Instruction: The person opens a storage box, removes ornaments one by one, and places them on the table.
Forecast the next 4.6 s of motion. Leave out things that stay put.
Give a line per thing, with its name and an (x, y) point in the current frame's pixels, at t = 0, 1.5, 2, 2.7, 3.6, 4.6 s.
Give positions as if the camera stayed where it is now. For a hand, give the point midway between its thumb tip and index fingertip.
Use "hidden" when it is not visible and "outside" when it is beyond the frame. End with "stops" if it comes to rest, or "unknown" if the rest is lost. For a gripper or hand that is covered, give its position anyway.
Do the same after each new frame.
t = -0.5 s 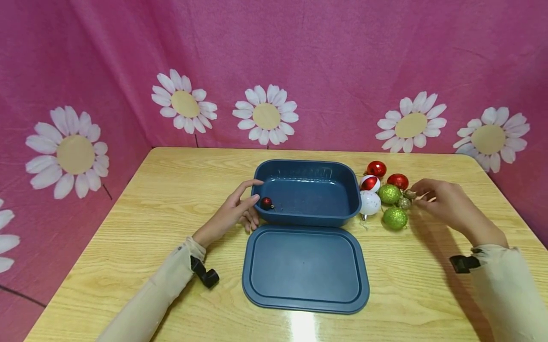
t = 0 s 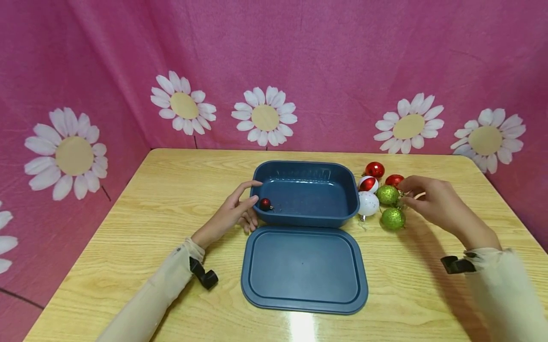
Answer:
small dark red ball ornament: (265, 204) (265, 204) hidden hidden (279, 192) (364, 183)
right hand: (395, 194) (271, 197) (265, 206) (265, 205) (281, 192) (363, 185)

